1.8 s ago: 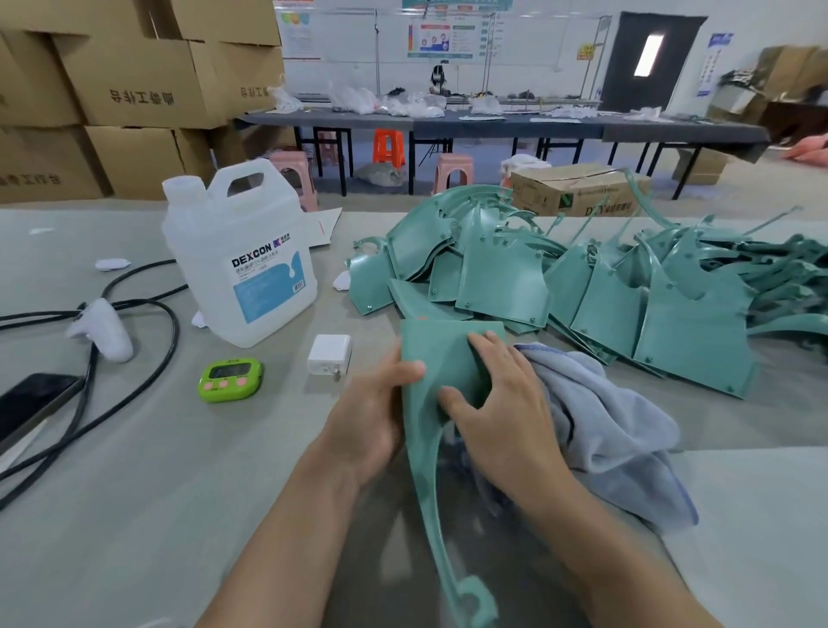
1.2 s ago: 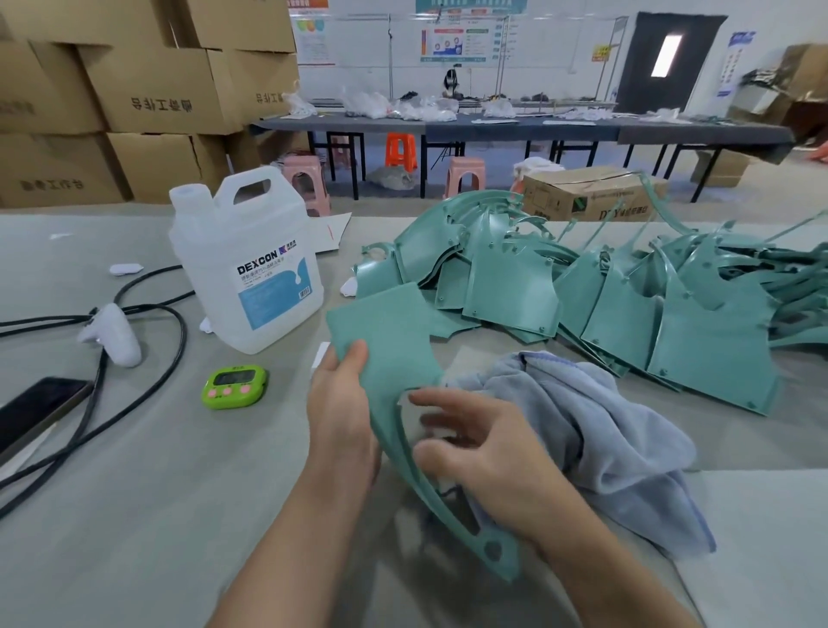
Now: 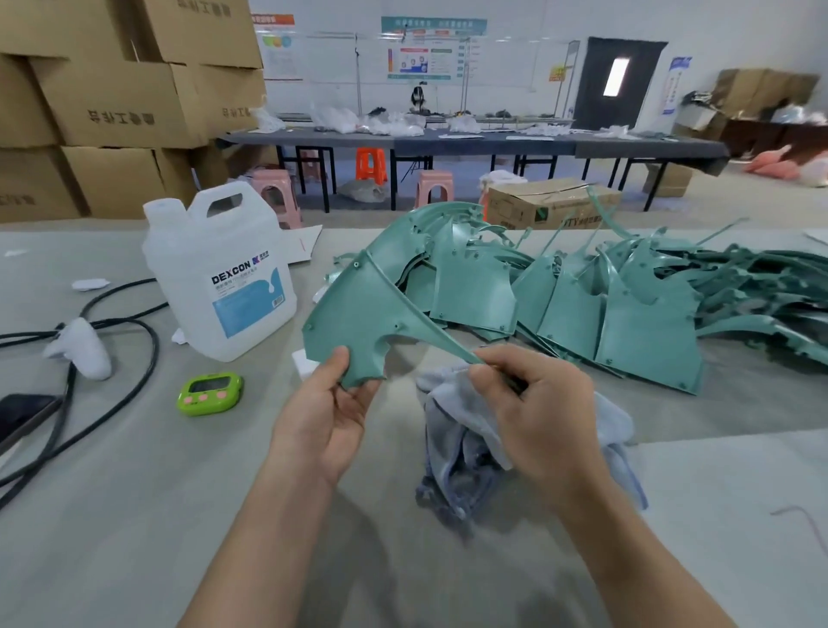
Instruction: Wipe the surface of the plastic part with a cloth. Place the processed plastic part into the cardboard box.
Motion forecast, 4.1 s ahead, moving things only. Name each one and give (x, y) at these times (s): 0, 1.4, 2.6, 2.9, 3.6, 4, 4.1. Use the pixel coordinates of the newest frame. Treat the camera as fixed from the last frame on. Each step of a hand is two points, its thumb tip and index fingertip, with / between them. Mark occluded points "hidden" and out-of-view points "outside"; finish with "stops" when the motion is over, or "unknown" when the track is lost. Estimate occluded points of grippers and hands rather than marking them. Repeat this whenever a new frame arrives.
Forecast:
green plastic part with curved arm: (360, 321) outside hidden hidden hidden hidden hidden
green plastic part with curved arm: (475, 289) (475, 289) (475, 289) (475, 289) (438, 317) (395, 358) (392, 355)
left hand: (347, 351)/(358, 342) outside (444, 383)/(446, 349) (460, 372)/(419, 324) (417, 349)/(397, 315) (374, 358)/(376, 351) (362, 349)/(370, 344)

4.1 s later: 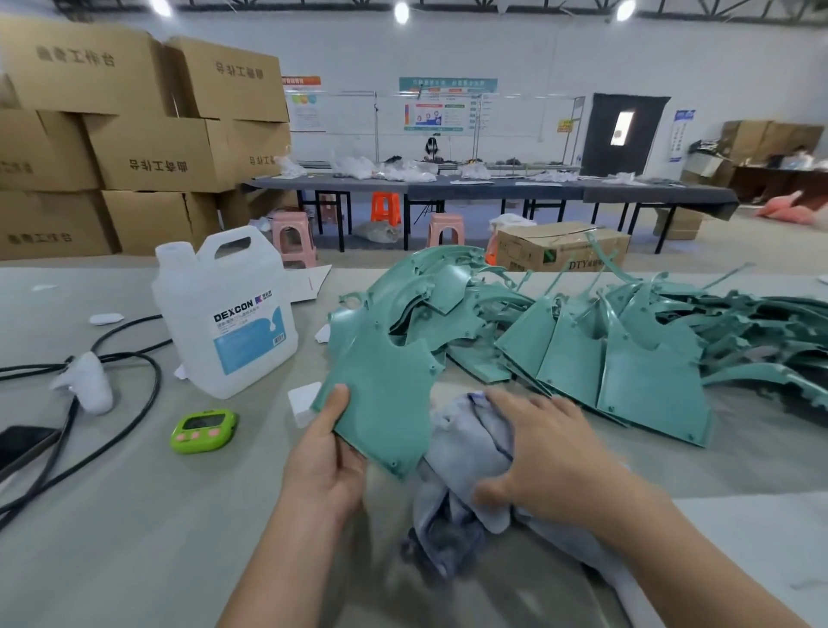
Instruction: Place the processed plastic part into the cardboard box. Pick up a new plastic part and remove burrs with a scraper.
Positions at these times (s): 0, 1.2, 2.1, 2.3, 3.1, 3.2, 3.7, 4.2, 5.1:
green plastic part with curved arm: (384, 395) (436, 405) (429, 419) (436, 416) (450, 433) (454, 438) (431, 435) (438, 470) (437, 475)
blue-gray cloth: (476, 473) (647, 367) stops
yellow-handled scraper knife: hidden (542, 410) (484, 433) (537, 412) (529, 414) (561, 406) (579, 412) (569, 422) (561, 416)
left hand: (352, 388)/(362, 382) (437, 408)/(421, 421) (431, 425)/(434, 418) (432, 424)/(438, 426) (430, 439)/(442, 423) (433, 445)/(445, 427) (400, 445)/(415, 432) (387, 484)/(441, 438) (397, 517)/(456, 435)
right hand: (473, 486)/(481, 398) (550, 420)/(550, 442) (487, 441)/(490, 456) (539, 415)/(531, 435) (535, 419)/(525, 429) (568, 411)/(563, 426) (587, 416)/(579, 429) (580, 428)/(575, 445) (568, 421)/(570, 444)

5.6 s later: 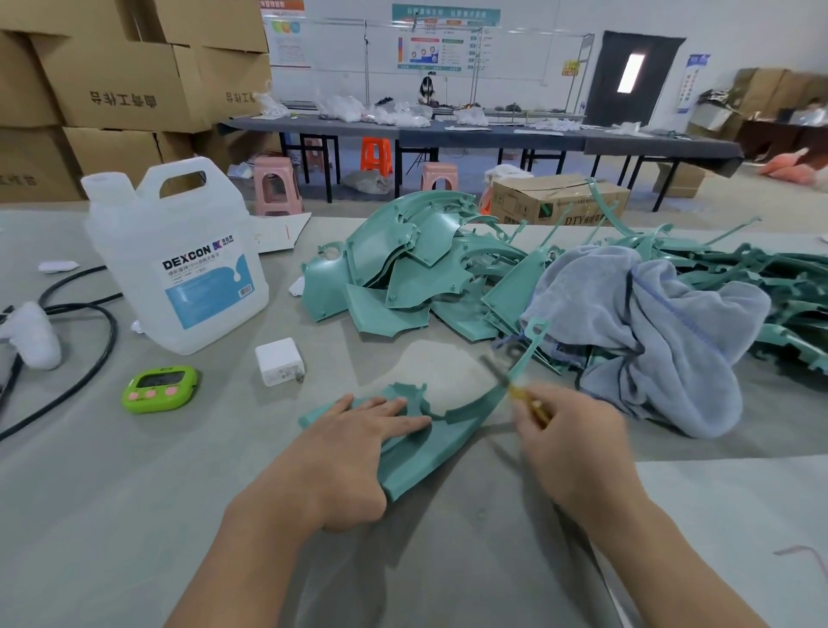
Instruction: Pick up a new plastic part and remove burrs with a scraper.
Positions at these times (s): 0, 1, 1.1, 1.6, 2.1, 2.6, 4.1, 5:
green plastic part with curved arm: (420, 440) (414, 424) (402, 385) (427, 373) (428, 369) (430, 372) (441, 375) (441, 398)
yellow-handled scraper knife: (516, 391) (494, 394) (493, 384) (485, 383) (492, 377) (521, 366) (502, 375) (486, 380)
left hand: (370, 483)/(437, 399) (379, 392)/(376, 373) (371, 367)/(370, 342) (401, 376)/(400, 369) (400, 377)/(399, 376) (404, 379)/(402, 373) (417, 381)/(419, 375) (447, 418)/(443, 399)
right hand: (514, 400)/(516, 421) (498, 402)/(497, 418) (499, 394)/(501, 422) (485, 394)/(484, 420) (492, 390)/(498, 420) (526, 374)/(524, 404) (510, 391)/(507, 410) (490, 394)/(476, 396)

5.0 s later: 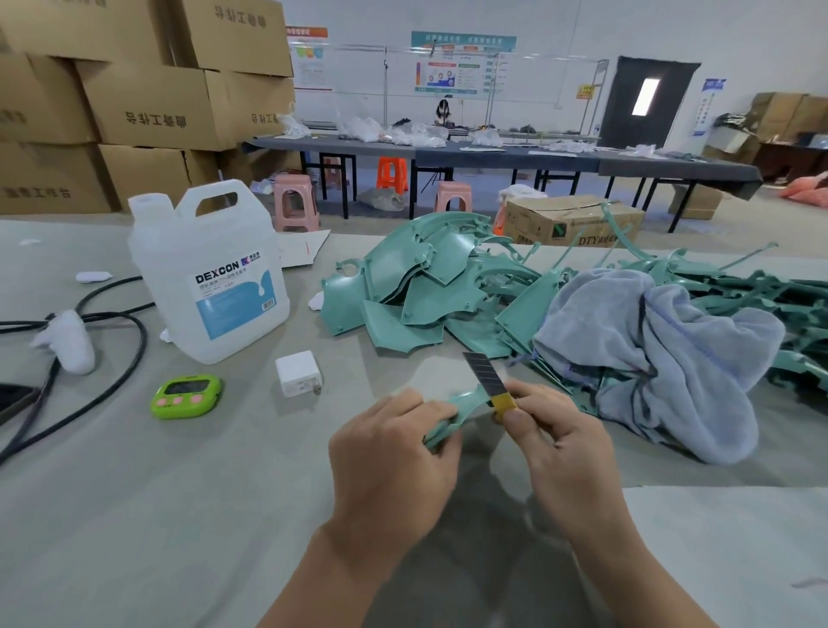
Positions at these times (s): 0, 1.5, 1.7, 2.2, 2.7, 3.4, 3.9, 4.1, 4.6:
green plastic part with curved arm: (455, 413) (445, 419) (440, 407) (426, 312) (353, 288) (434, 394) (435, 390) (434, 384) (442, 391)
yellow-handled scraper knife: (499, 398) (484, 412) (502, 380) (492, 299) (533, 347) (512, 391) (494, 415) (495, 426) (505, 403)
left hand: (461, 433)/(457, 415) (442, 433)/(443, 399) (452, 422)/(436, 387) (410, 368)/(428, 339) (333, 325)/(348, 329) (419, 438)/(448, 403) (413, 426)/(442, 400) (410, 423)/(434, 394) (415, 419)/(438, 400)
right hand: (503, 412)/(490, 413) (478, 422)/(464, 417) (504, 383)/(490, 389) (479, 312)/(470, 316) (525, 363)/(504, 372) (517, 396)/(506, 421) (494, 424)/(485, 417) (496, 432)/(486, 434) (506, 413)/(502, 434)

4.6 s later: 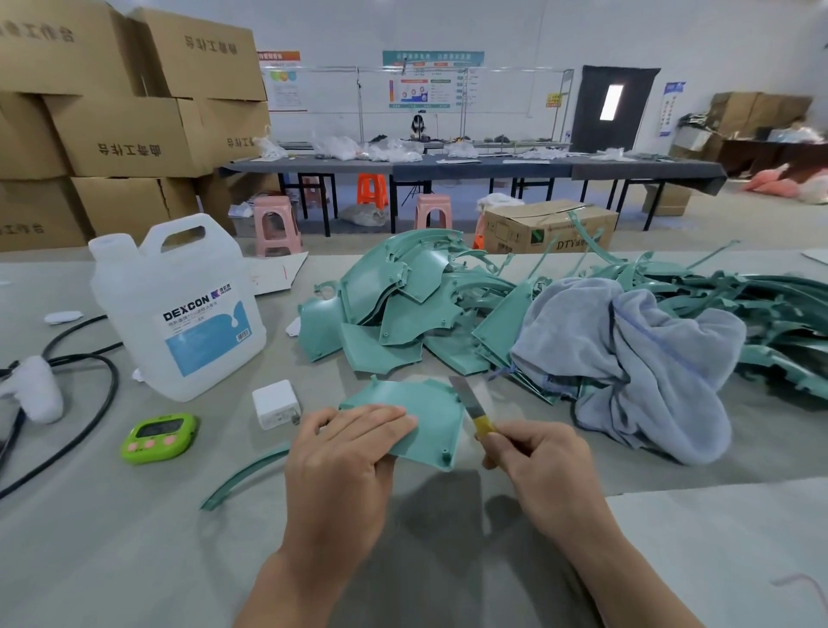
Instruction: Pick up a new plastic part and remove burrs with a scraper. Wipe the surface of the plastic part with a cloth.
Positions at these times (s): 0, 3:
green plastic part with curved arm: (417, 416) (371, 477)
blue-gray cloth: (631, 360) (438, 458)
left hand: (392, 446)/(413, 425) (337, 421)/(354, 441)
right hand: (483, 431)/(480, 453) (412, 375)/(404, 403)

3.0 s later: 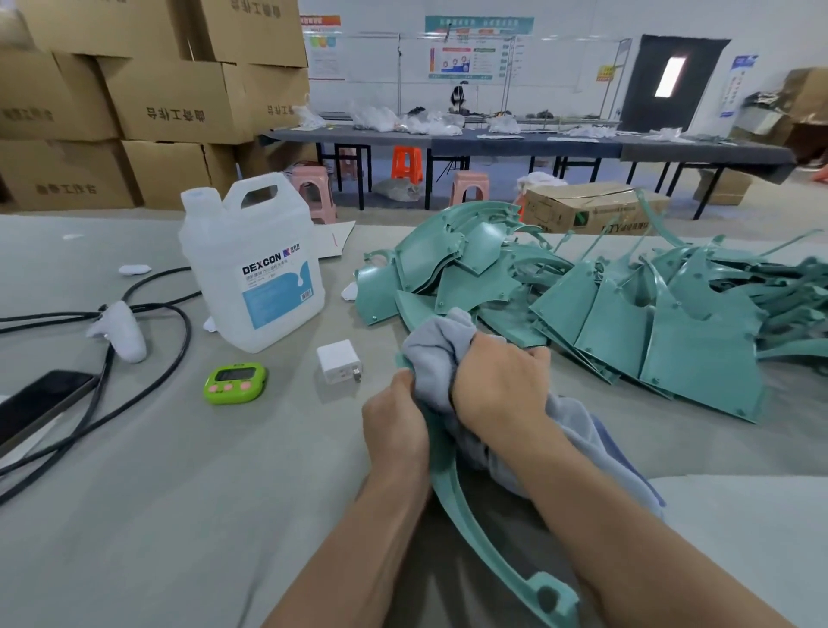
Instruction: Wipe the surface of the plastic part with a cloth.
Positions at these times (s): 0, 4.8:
green plastic part with curved arm: (436, 434) (387, 398)
blue-gray cloth: (505, 421) (440, 484)
left hand: (404, 380)/(421, 399) (287, 424)/(329, 414)
right hand: (480, 341)/(472, 367) (463, 454)/(426, 449)

